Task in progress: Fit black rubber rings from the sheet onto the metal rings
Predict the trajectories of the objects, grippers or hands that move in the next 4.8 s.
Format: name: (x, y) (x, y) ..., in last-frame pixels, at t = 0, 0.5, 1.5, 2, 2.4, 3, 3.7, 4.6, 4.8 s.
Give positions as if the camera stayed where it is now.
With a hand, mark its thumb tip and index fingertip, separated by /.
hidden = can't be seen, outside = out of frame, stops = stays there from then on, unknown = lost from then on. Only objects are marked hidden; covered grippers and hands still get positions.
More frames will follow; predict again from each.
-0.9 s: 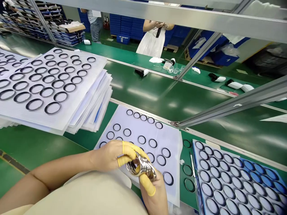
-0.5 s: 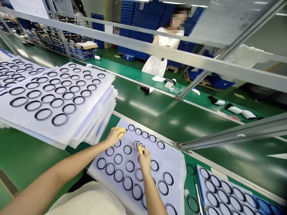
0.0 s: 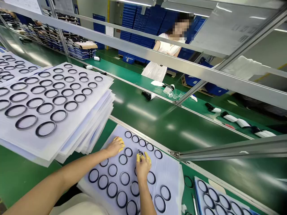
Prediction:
stack of shiny metal rings: hidden hidden hidden hidden hidden (142, 140) (145, 198) outside outside
left hand: (123, 149)/(125, 149) (128, 151)/(128, 152) (127, 152)/(125, 151) (130, 138)/(130, 134) (137, 142)/(137, 140) (140, 138)/(138, 141) (146, 182)/(144, 178) outside outside
right hand: (138, 154)/(139, 155) (146, 157)/(146, 156) (170, 180)/(170, 179) (157, 155)/(160, 156) (149, 149)/(150, 149) (145, 141)/(144, 143) (149, 212)/(141, 201) outside outside

